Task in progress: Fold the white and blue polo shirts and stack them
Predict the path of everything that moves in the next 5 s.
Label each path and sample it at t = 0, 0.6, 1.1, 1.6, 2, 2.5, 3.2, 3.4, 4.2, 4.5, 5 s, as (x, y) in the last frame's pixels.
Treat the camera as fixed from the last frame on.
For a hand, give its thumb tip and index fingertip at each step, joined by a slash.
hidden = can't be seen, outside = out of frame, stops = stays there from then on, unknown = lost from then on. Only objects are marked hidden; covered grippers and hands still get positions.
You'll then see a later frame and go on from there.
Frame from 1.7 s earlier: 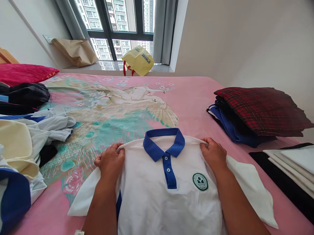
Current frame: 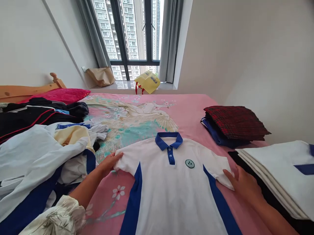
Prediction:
white and blue polo shirt: (174, 199) (176, 205) (177, 209) (178, 218) outside outside outside outside outside outside outside
left hand: (125, 153)/(123, 155) (125, 172)/(121, 176) (126, 170)/(122, 173) outside outside outside outside outside outside outside outside
right hand: (224, 169)/(231, 163) (234, 188)/(231, 174) (246, 190)/(243, 183) outside outside outside outside outside outside outside outside

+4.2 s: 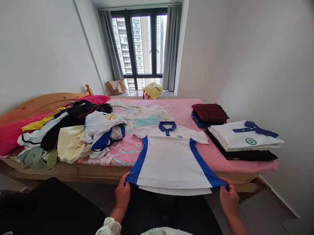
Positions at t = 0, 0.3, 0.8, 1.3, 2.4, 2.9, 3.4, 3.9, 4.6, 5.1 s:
left hand: (128, 181)/(129, 173) (127, 186)/(128, 177) (129, 195)/(130, 187) (132, 189)/(129, 182) (132, 193)/(132, 187) (133, 193)/(132, 187) (132, 193)/(132, 187) (131, 193)/(131, 186) (121, 186)/(121, 179) (180, 225)/(190, 198)
right hand: (220, 185)/(220, 179) (222, 193)/(219, 184) (225, 198)/(219, 188) unknown

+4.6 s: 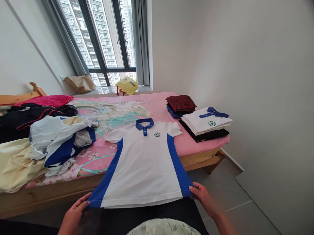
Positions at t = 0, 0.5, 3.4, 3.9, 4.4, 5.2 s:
white and blue polo shirt: (146, 161) (143, 162) (148, 137) (150, 139) (144, 138) (144, 138)
left hand: (92, 201)/(92, 194) (157, 219)/(164, 190) (108, 152)/(105, 154) (117, 163)/(117, 172) (116, 168)/(112, 169) (120, 165)/(117, 166)
right hand: (190, 186)/(191, 191) (173, 192)/(176, 201) (179, 129)/(181, 129) (184, 149)/(187, 151) (184, 151)/(186, 151) (181, 153)/(182, 154)

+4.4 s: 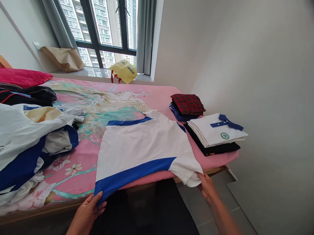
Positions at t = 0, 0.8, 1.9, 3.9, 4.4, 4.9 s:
white and blue polo shirt: (143, 145) (143, 145) (145, 146) (154, 86) (144, 132) (143, 144)
left hand: (105, 193)/(99, 193) (110, 188)/(106, 187) (109, 194)/(103, 195) unknown

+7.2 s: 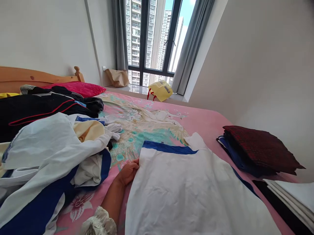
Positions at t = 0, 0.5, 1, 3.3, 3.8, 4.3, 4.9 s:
left hand: (139, 169)/(147, 157) (147, 169)/(150, 163) (140, 166)/(140, 166) unknown

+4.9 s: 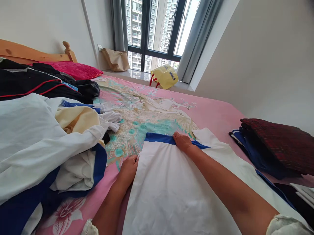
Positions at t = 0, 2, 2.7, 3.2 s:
white and blue polo shirt: (194, 189) (208, 207) (205, 203) (214, 204)
left hand: (141, 160)/(140, 166) (142, 166)/(140, 168) outside/(151, 199) outside/(178, 224)
right hand: (173, 137)/(175, 138) outside outside/(186, 210) outside

